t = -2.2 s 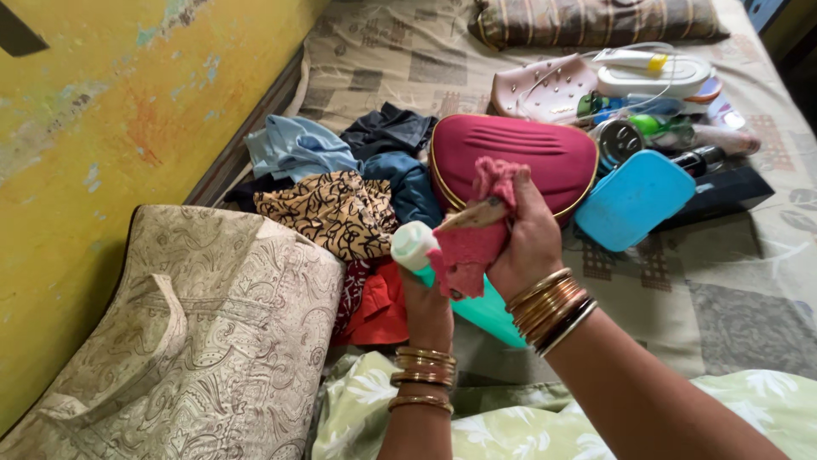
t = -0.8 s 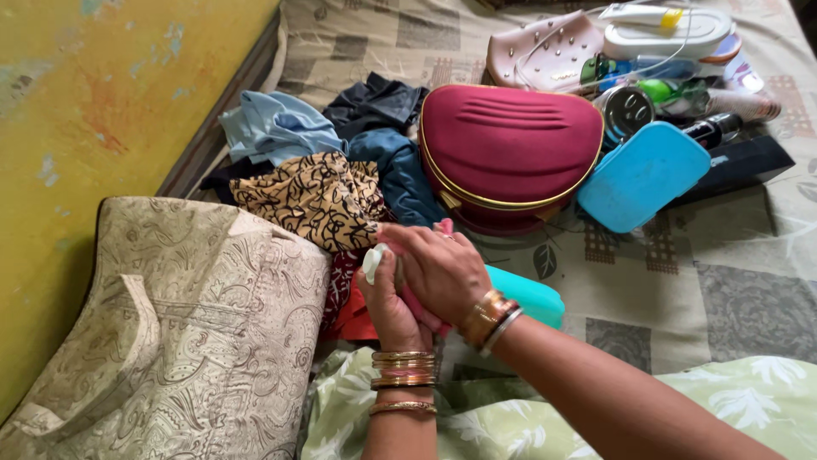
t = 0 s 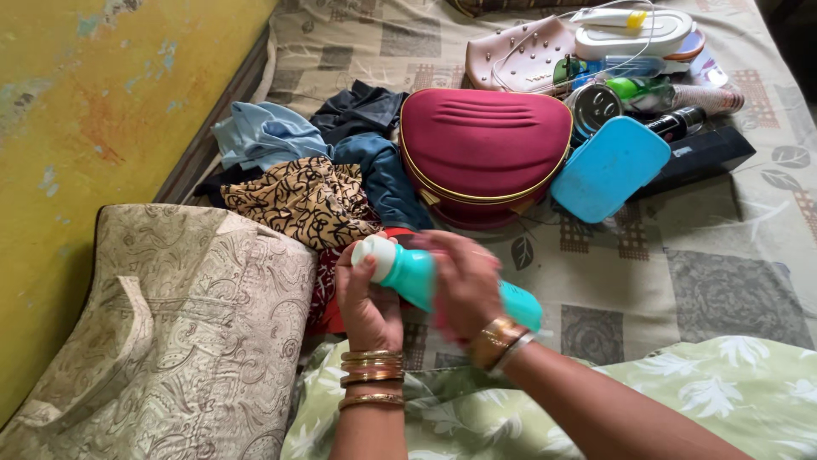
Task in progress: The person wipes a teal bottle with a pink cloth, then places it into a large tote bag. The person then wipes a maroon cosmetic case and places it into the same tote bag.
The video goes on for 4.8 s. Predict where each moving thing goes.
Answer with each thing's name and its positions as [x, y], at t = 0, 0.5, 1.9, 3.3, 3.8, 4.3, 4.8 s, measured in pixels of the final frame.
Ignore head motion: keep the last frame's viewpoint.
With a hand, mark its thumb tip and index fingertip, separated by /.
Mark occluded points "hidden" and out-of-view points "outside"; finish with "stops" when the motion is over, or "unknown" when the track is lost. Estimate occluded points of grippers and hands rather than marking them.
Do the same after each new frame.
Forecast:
teal bottle with white cap: [431, 280] [440, 293] [443, 277] [455, 254] [460, 262] [468, 263] [504, 266]
pink cloth: [447, 300] [470, 322] [496, 297] [519, 231] [504, 232] [560, 259] [456, 237]
left hand: [366, 259]/[361, 241] [363, 254]/[353, 256] [367, 250]/[344, 253] [404, 257]/[381, 242] [404, 251]/[392, 245] [393, 246]/[392, 241] [413, 265]/[399, 256]
right hand: [440, 255]/[428, 238] [469, 297]/[460, 257] [494, 277]/[495, 246] [525, 205]/[527, 183] [508, 222]/[498, 219] [529, 251]/[530, 228] [419, 266]/[415, 250]

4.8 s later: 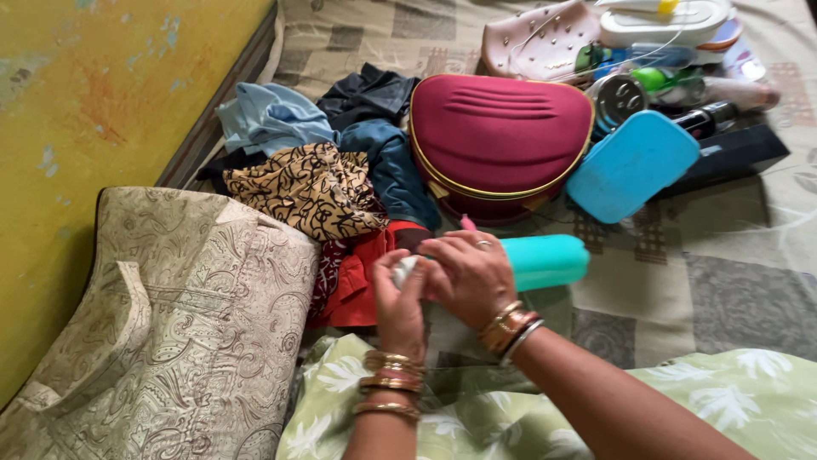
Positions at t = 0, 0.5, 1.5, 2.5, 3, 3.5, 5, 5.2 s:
teal bottle with white cap: [513, 263] [493, 266] [457, 262] [448, 269] [455, 267] [518, 278] [488, 270] [446, 270]
pink cloth: [465, 233] [566, 248] [541, 270] [507, 272] [530, 298] [508, 269] [413, 260] [474, 267]
left hand: [419, 259]/[405, 248] [425, 255]/[416, 253] [380, 234]/[369, 241] [379, 246]/[369, 241] [370, 245]/[373, 238] [405, 254]/[407, 242] [396, 252]/[373, 237] [391, 256]/[362, 245]
right hand: [425, 261]/[422, 245] [577, 232]/[562, 229] [540, 238]/[524, 239] [499, 233]/[481, 241] [542, 257]/[529, 250] [415, 246]/[405, 230] [406, 253]/[397, 238] [471, 239]/[449, 235]

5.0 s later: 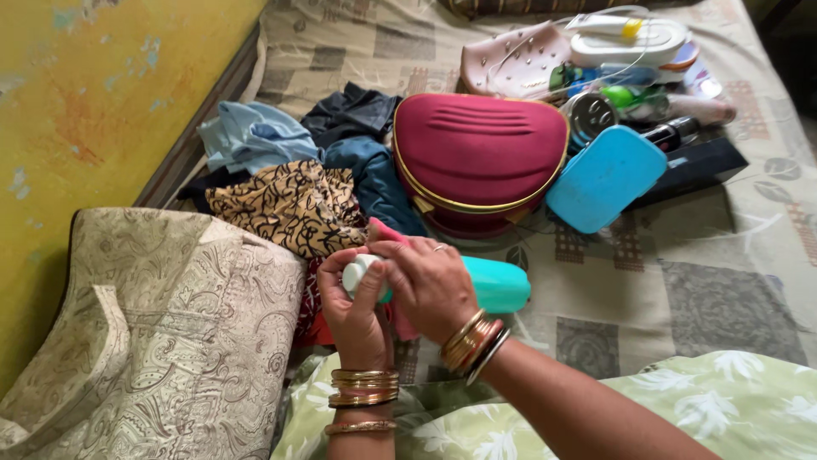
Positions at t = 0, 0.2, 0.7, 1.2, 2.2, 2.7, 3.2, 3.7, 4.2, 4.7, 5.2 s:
teal bottle with white cap: [472, 282] [431, 284] [429, 291] [428, 292] [427, 288] [407, 292] [422, 296] [412, 287] [426, 292] [417, 296] [431, 290]
pink cloth: [398, 275] [459, 280] [514, 307] [464, 281] [521, 296] [423, 324] [507, 316] [436, 314] [518, 326] [467, 255] [538, 283]
left hand: [381, 267]/[358, 253] [377, 271]/[347, 261] [351, 262]/[340, 257] [361, 274]/[340, 255] [348, 285]/[325, 253] [352, 270]/[335, 258] [345, 270]/[323, 260] [365, 269]/[347, 252] [351, 269]/[334, 251] [374, 277]/[358, 250] [369, 273]/[358, 246]
right hand: [391, 268]/[382, 253] [455, 252]/[433, 249] [523, 274]/[512, 268] [389, 266]/[374, 256] [526, 283]/[518, 267] [408, 266]/[393, 255] [515, 271]/[507, 265] [406, 246]/[400, 245] [503, 272]/[496, 277] [394, 239]/[383, 233] [493, 269]/[479, 271]

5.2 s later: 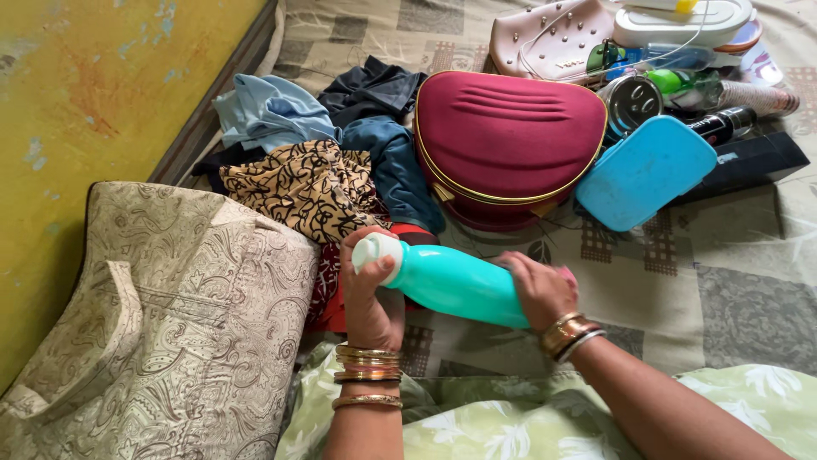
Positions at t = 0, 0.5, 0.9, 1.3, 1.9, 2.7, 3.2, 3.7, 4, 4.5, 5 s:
teal bottle with white cap: [449, 282] [450, 275] [447, 275] [482, 281] [442, 276] [445, 272] [461, 273] [449, 270] [447, 271] [457, 266] [440, 274]
pink cloth: [559, 277] [586, 306] [581, 303] [405, 236] [522, 295] [509, 294] [499, 302] [461, 294] [533, 293] [473, 289] [519, 304]
left hand: [385, 261]/[374, 232] [377, 256]/[358, 231] [369, 255]/[349, 233] [366, 258]/[364, 244] [374, 244]/[367, 251] [377, 244]/[364, 244] [392, 258]/[372, 239] [388, 258]/[372, 238] [381, 247]/[363, 243] [403, 262]/[380, 228] [388, 252]/[354, 239]
right hand: [513, 260]/[498, 261] [610, 242]/[614, 225] [579, 275]/[562, 261] [385, 264]/[375, 236] [534, 259]/[524, 249] [508, 247]/[492, 247] [496, 248]/[486, 238] [458, 240]/[445, 234] [537, 249]/[528, 244] [480, 219]/[457, 225] [520, 253]/[507, 244]

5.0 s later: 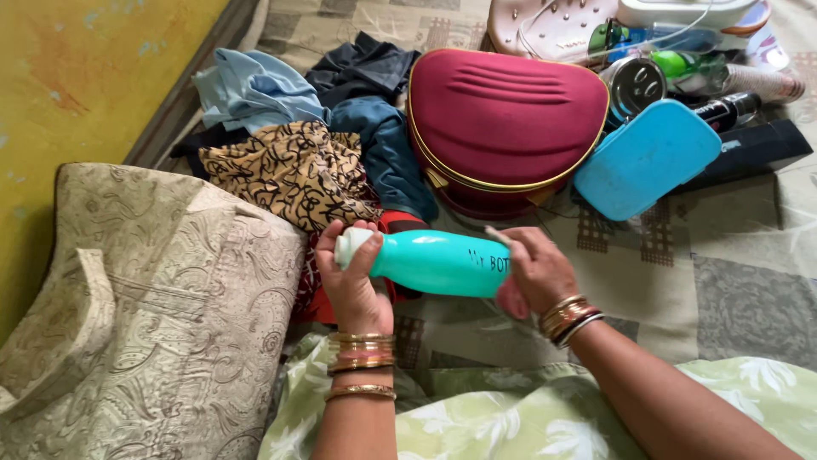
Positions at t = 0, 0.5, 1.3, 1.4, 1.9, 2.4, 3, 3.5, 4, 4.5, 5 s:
teal bottle with white cap: [431, 262] [425, 255] [489, 272] [477, 315] [515, 288] [459, 278] [397, 267] [396, 268] [416, 230] [427, 259] [448, 270]
pink cloth: [512, 293] [528, 296] [549, 306] [471, 229] [516, 243] [547, 252] [403, 285] [472, 308] [478, 238] [494, 285] [489, 294]
left hand: [377, 240]/[343, 225] [373, 247]/[351, 214] [521, 275]/[496, 223] [526, 280]/[513, 229] [558, 254]/[527, 184] [575, 257]/[543, 200] [403, 252]/[385, 210] [318, 240]/[333, 227] [373, 239]/[343, 219] [356, 231]/[362, 226] [372, 256]/[364, 218]
right hand: [514, 241]/[500, 231] [528, 239]/[507, 268] [507, 272]/[511, 223] [480, 348]/[456, 309] [501, 212]/[516, 198] [539, 198]/[559, 192] [399, 238]/[393, 209] [465, 297]/[465, 248] [501, 183]/[486, 174] [487, 233]/[476, 228] [493, 228]/[479, 223]

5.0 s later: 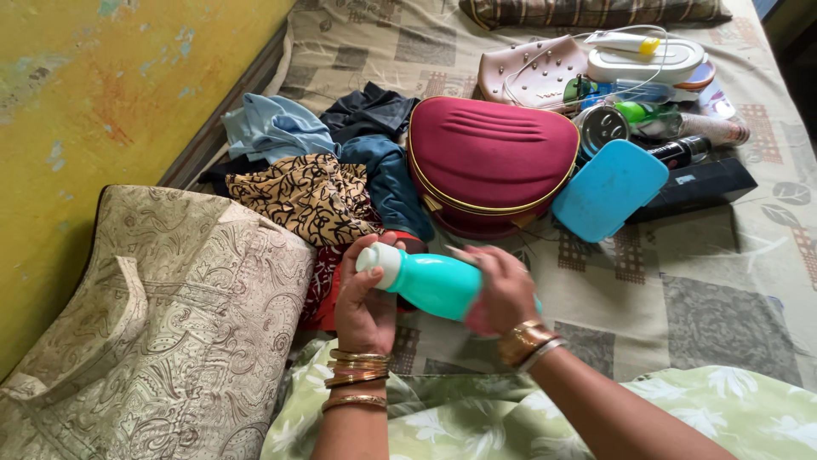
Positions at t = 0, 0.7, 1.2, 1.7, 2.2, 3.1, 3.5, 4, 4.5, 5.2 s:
teal bottle with white cap: [443, 285] [425, 284] [440, 271] [495, 298] [470, 291] [442, 276] [444, 280] [498, 283] [541, 299] [517, 289]
pink cloth: [481, 312] [486, 318] [499, 310] [426, 261] [544, 333] [510, 301] [526, 323] [560, 255] [566, 229] [543, 247]
left hand: [376, 270]/[369, 238] [362, 249]/[361, 248] [376, 249]/[370, 222] [391, 258]/[384, 252] [405, 261]/[390, 253] [391, 267]/[373, 253] [393, 270]/[365, 243] [514, 267]/[475, 208] [588, 284]/[585, 232] [553, 278]/[525, 221]
right hand: [483, 251]/[472, 248] [489, 275]/[477, 264] [480, 260]/[487, 246] [399, 275]/[396, 246] [541, 284]/[535, 267] [500, 246]/[493, 247] [527, 263]/[518, 285] [581, 204]/[560, 210] [555, 262]/[557, 235] [530, 190]/[513, 196]

